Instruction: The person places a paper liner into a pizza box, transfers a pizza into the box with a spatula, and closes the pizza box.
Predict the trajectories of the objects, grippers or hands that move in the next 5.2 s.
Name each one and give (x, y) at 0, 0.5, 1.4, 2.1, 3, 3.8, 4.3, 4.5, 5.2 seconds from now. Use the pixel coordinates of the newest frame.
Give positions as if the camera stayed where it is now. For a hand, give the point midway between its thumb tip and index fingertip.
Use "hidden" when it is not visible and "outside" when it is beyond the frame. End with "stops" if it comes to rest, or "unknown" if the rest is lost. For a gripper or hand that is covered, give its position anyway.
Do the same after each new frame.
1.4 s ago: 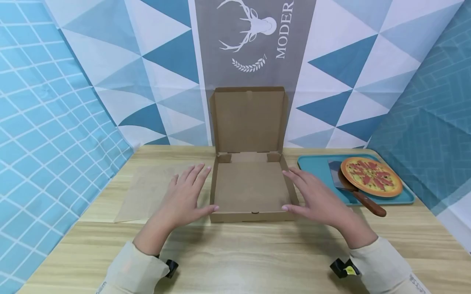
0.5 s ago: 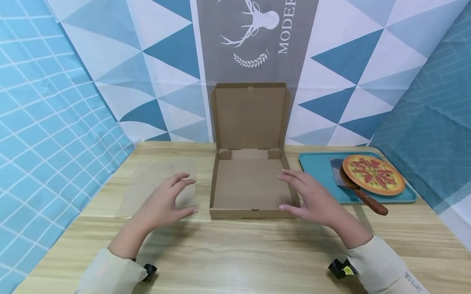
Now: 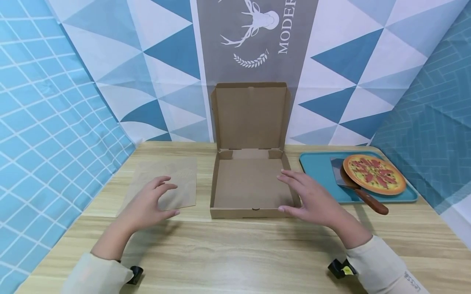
brown paper liner sheet: (166, 176) (166, 176) (160, 184) (160, 183) (159, 175) (199, 160) (224, 156) (230, 156) (242, 147)
left hand: (171, 201) (161, 198) (151, 194) (147, 196) (144, 181) (185, 175) (204, 179) (209, 181) (206, 160)

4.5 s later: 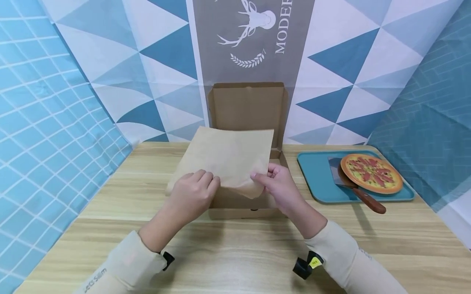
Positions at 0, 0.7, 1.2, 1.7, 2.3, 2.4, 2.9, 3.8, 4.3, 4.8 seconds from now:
brown paper liner sheet: (226, 158) (239, 148) (240, 152) (241, 152) (238, 152) (241, 151) (243, 158) (250, 178) (254, 181) (253, 183)
left hand: (206, 182) (203, 161) (200, 152) (197, 157) (198, 154) (201, 154) (208, 156) (221, 175) (222, 181) (230, 186)
right hand: (248, 173) (260, 159) (266, 155) (274, 157) (296, 162) (298, 164) (302, 176) (308, 182) (304, 183) (303, 183)

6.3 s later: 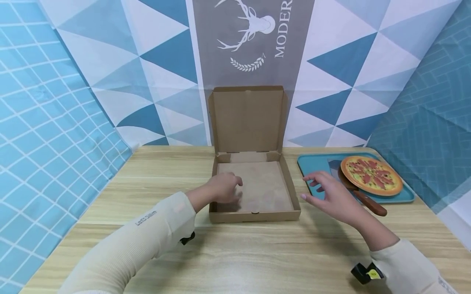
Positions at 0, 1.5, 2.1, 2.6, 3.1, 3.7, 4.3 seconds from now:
metal spatula with wooden handle: (352, 187) (352, 187) (355, 189) (350, 187) (351, 183) (335, 178) (296, 183)
left hand: (236, 194) (261, 204) (262, 206) (260, 207) (260, 208) (261, 209) (258, 172)
right hand: (300, 189) (343, 203) (361, 207) (359, 203) (367, 197) (359, 195) (334, 201)

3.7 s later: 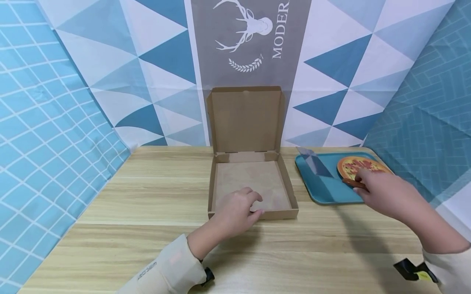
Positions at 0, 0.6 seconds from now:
metal spatula with wooden handle: (331, 175) (292, 179)
left hand: (259, 208) (257, 171)
right hand: (355, 193) (331, 199)

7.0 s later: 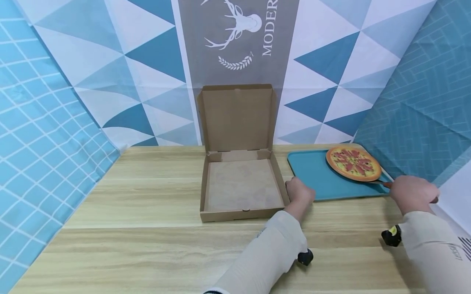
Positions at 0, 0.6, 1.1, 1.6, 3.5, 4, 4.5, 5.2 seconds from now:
metal spatula with wooden handle: (374, 182) (383, 179) (384, 175) (374, 173) hidden hidden hidden (306, 169)
round pizza: (354, 163) (359, 161) (355, 156) (343, 155) hidden hidden hidden (271, 160)
left hand: (303, 190) (303, 190) (305, 192) (307, 186) (295, 199) (267, 201) (238, 185) (203, 175)
right hand: (398, 192) (409, 198) (409, 192) (404, 190) unknown

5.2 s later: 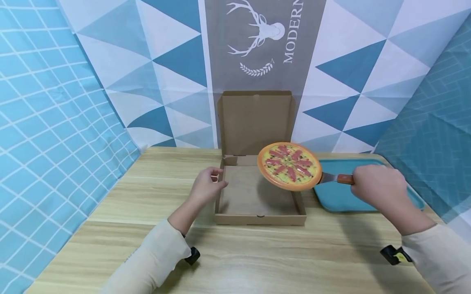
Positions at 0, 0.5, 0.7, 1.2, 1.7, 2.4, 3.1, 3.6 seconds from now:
metal spatula with wooden handle: (326, 177) (314, 177) (311, 178) (303, 177) (296, 177) (292, 177) (292, 172) (292, 169)
round pizza: (289, 166) (278, 171) (276, 175) (268, 176) (262, 180) stops
left hand: (221, 178) (214, 180) (214, 183) stops
right hand: (360, 191) (347, 186) (343, 183) (330, 178) (318, 177) (308, 176) (311, 170) (315, 166)

